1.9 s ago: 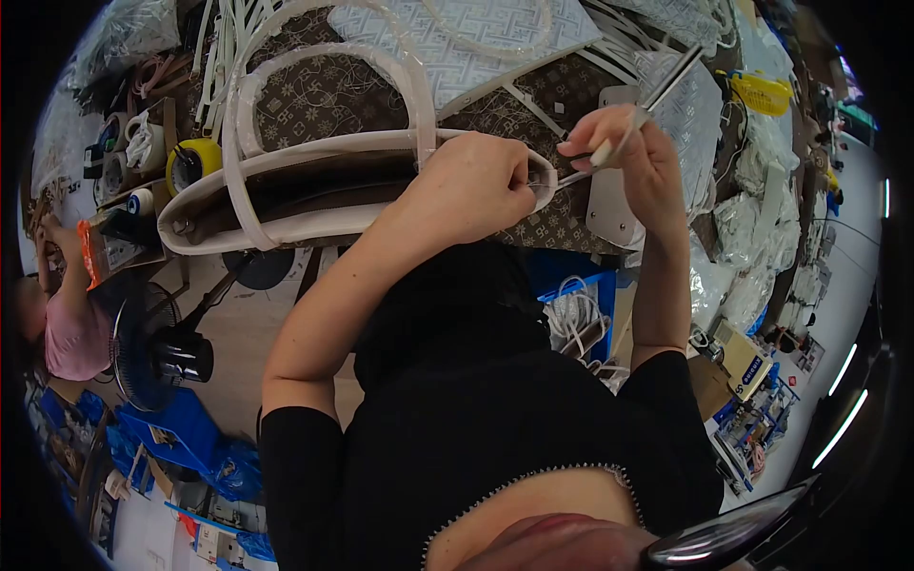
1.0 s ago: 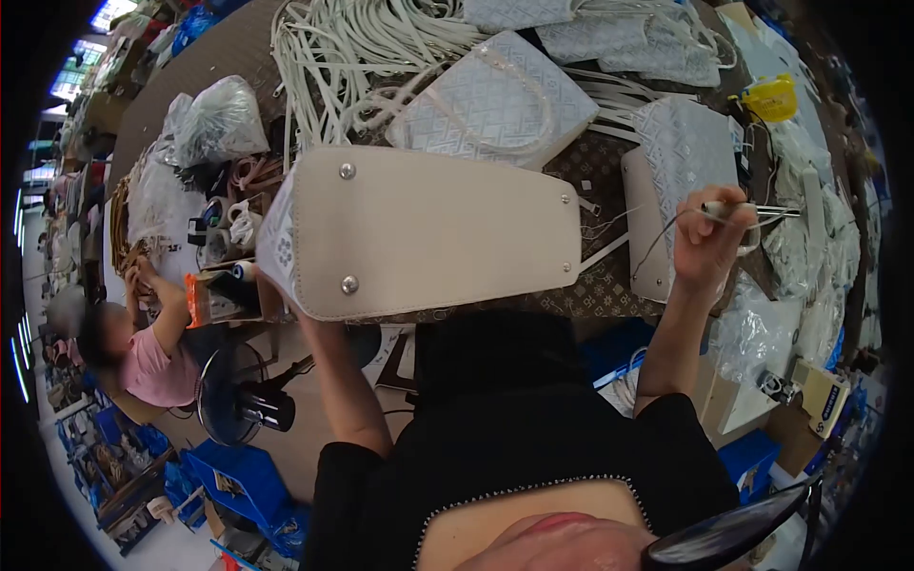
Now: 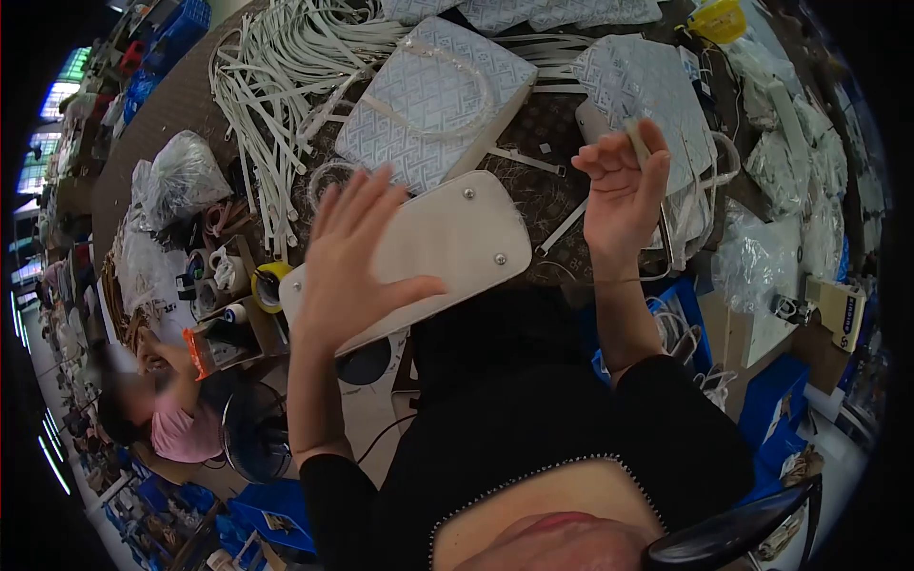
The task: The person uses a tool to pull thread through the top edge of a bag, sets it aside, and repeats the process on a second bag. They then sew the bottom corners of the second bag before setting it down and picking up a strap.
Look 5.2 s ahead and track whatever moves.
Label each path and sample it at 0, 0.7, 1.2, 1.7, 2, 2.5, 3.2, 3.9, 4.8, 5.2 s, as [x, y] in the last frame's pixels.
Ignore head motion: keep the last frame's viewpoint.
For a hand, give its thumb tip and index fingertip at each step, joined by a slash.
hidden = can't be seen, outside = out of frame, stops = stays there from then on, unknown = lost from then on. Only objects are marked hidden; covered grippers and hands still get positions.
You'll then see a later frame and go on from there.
white patterned handbag: [414, 257] [428, 303] [425, 280] [413, 288] [417, 299] [427, 289] [441, 250] [441, 250] [446, 236] [446, 236]
corded pen tool with cream grip: [647, 171] [555, 266] [554, 244] [529, 252] [549, 243] [544, 255] [575, 216] [570, 227] [568, 259] [564, 257]
left hand: [434, 286]/[393, 176] [468, 253]/[443, 210] [472, 229]/[467, 228] [469, 224]/[464, 223] [470, 239]/[476, 219] [477, 271]/[479, 256] [477, 323]/[477, 303] [462, 278]/[449, 279] [485, 308]/[476, 294] [484, 310]/[478, 293]
right hand: [669, 162]/[637, 117] [546, 236]/[522, 216] [540, 219]/[522, 201] [484, 239]/[491, 215] [500, 230]/[506, 215] [488, 247]/[489, 232] [568, 212]/[536, 200] [542, 226]/[521, 212] [513, 260]/[518, 254] [510, 263]/[515, 256]

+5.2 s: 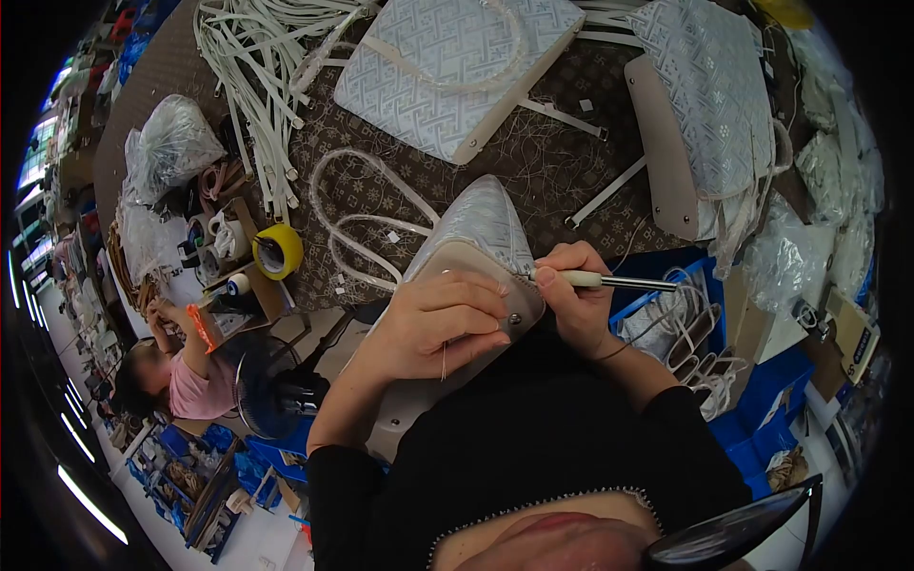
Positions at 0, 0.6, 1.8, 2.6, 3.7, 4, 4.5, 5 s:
right hand: [537, 277]/[544, 270] [534, 272]/[536, 268] [531, 270]/[534, 267] [534, 271]/[536, 265] [532, 271]/[533, 269] [532, 270]/[533, 267] [532, 269]/[534, 267] [527, 266]/[529, 260]

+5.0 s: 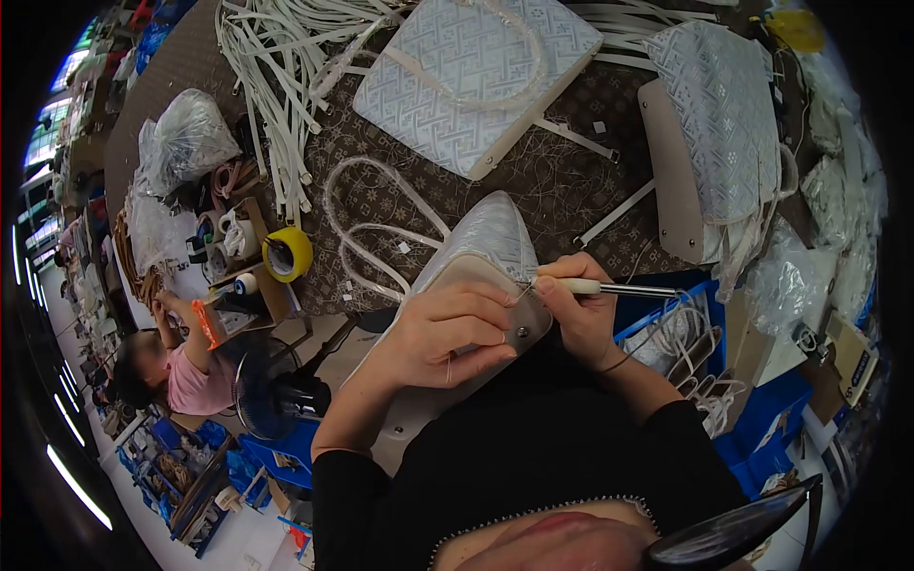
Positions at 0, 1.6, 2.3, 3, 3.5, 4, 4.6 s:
white patterned handbag: [464, 285] hidden [462, 287] [459, 302] [412, 315] hidden [743, 104]
corded pen tool with cream grip: [603, 287] [596, 284] [600, 282] [639, 285] [674, 375] [748, 435] [760, 419]
right hand: [539, 284]/[541, 278] [534, 285]/[535, 277] [538, 283]/[538, 275] [592, 271]/[590, 272] [647, 355]/[643, 351] [752, 413]/[752, 407] [761, 398]/[759, 393]

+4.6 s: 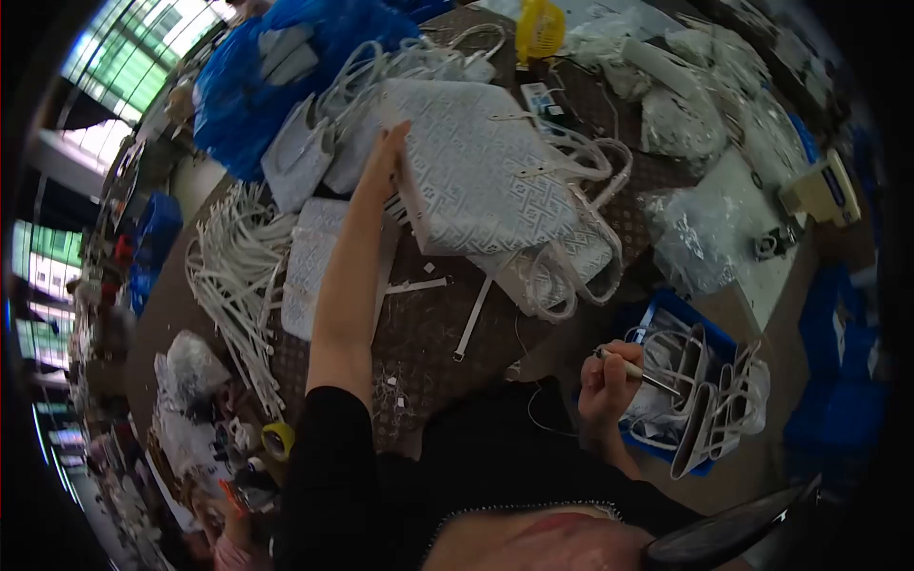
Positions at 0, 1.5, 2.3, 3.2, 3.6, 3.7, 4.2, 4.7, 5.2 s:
white patterned handbag: [478, 168] [435, 176] stops
white patterned handbag: [317, 271] [356, 339] [301, 412] [290, 411] [272, 410] [272, 410] [297, 410] [294, 402] [292, 401]
corded pen tool with cream grip: [637, 373] [466, 413] [398, 345] [403, 351] [407, 337] [404, 339] [403, 371] [390, 393] [373, 403]
left hand: [400, 124]/[401, 137] [320, 307]/[314, 309] [298, 442]/[284, 431] [342, 376]/[348, 380] [304, 429]/[294, 416] [319, 422]/[313, 405] [357, 381]/[361, 380] [352, 378]/[356, 377] [349, 376]/[354, 377]
right hand: [609, 357]/[608, 355] [448, 396]/[451, 395] [375, 339]/[372, 335] [379, 347]/[379, 341] [385, 333]/[384, 328] [385, 334]/[383, 328] [384, 364]/[385, 352] [374, 384]/[377, 369] [361, 385]/[359, 374]

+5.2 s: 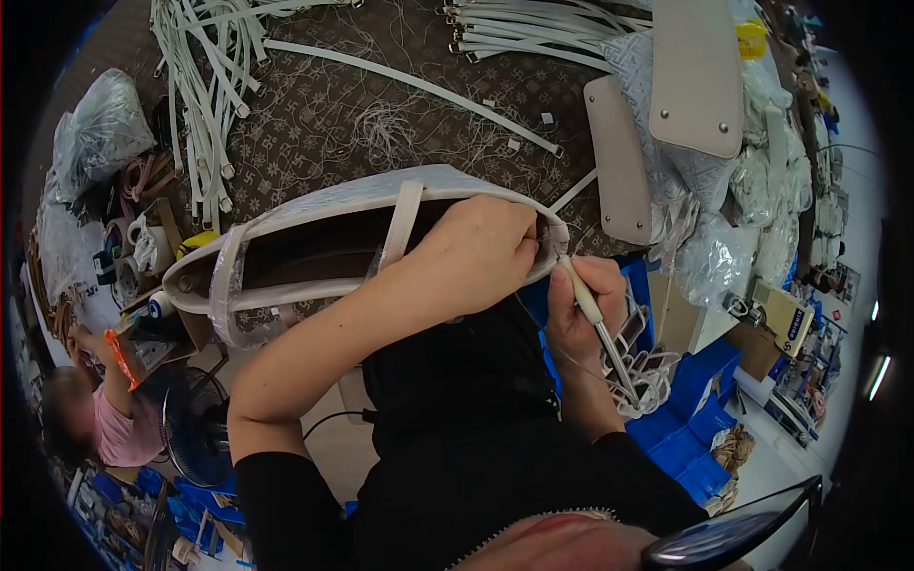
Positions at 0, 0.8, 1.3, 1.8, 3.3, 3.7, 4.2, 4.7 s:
corded pen tool with cream grip: [596, 320] [576, 324] [566, 324] [566, 322] hidden [575, 318] [576, 315] [585, 319]

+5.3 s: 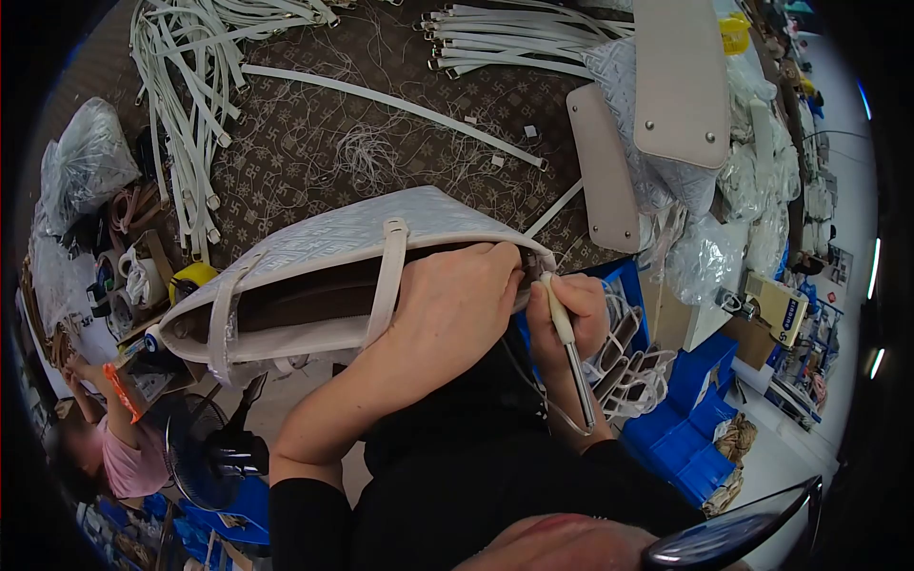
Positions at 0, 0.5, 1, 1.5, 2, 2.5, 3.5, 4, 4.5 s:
white patterned handbag: [354, 276] [354, 277] [352, 278] [354, 281] [468, 308] [554, 391] [504, 410] [510, 410] [515, 411]
corded pen tool with cream grip: [568, 343] [568, 341] [567, 339] [602, 356] [710, 369] [823, 316] [541, 269] [502, 287] [483, 312]
left hand: [512, 277]/[506, 270] [509, 277]/[502, 273] [510, 278]/[500, 274] [523, 288]/[501, 280] [484, 310]/[469, 280] [440, 395]/[447, 377] [352, 413]/[321, 387] [343, 412]/[333, 407] [340, 409]/[337, 410]

